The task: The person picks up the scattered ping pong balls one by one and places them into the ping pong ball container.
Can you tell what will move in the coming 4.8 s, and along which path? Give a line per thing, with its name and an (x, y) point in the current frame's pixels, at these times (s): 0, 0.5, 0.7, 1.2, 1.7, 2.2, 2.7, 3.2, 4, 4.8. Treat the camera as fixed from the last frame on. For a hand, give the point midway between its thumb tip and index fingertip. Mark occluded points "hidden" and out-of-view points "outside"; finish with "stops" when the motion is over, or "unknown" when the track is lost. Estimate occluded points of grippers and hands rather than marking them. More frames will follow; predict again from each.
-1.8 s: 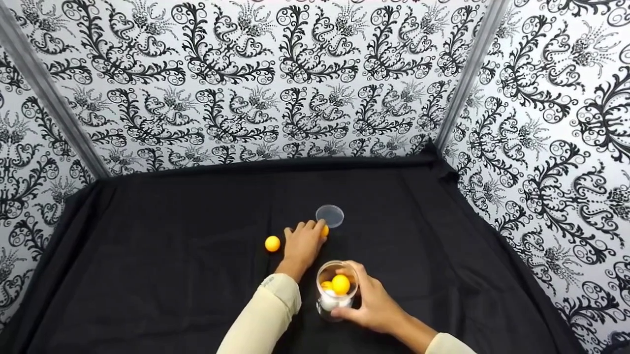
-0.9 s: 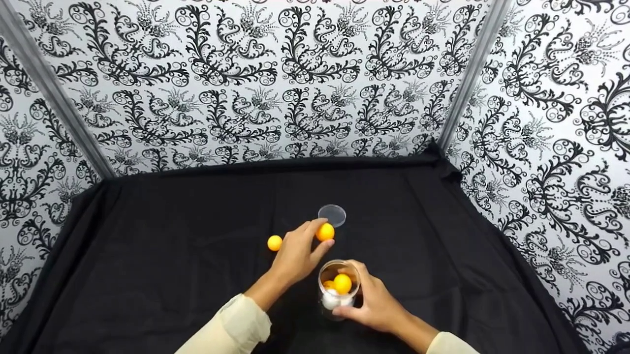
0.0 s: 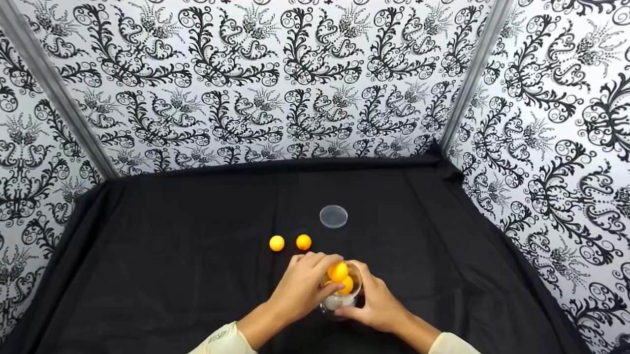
left hand: (345, 276) (346, 278) (346, 277) (346, 277) (345, 277) (345, 277) (344, 273) (324, 244) (312, 245) (308, 242)

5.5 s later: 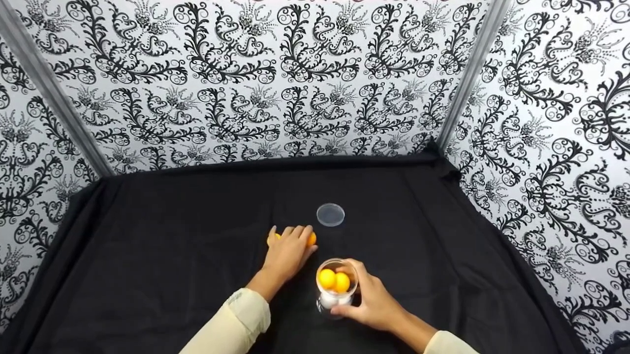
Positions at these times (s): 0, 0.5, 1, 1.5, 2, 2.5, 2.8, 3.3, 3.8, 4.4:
orange ping pong ball: (309, 238) (326, 244) (342, 276) (346, 279) (346, 279) (346, 279) (343, 288) stops
left hand: (316, 239) (334, 245) (351, 277) (355, 283) (355, 283) (354, 283) (354, 283) (354, 283) (342, 266) (290, 234)

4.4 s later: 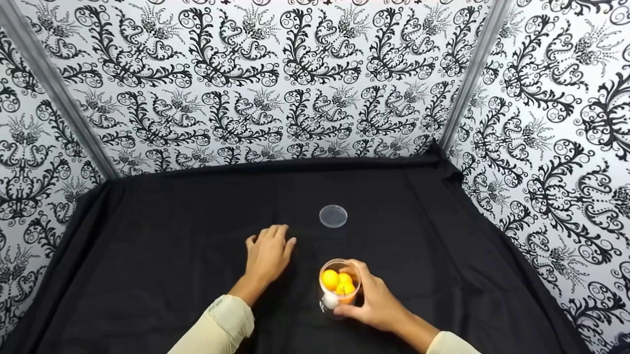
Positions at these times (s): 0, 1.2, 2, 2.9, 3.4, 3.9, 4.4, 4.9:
orange ping pong ball: hidden (279, 240) (291, 235) (346, 270) stops
left hand: (293, 235) (284, 241) (298, 235) (354, 272) stops

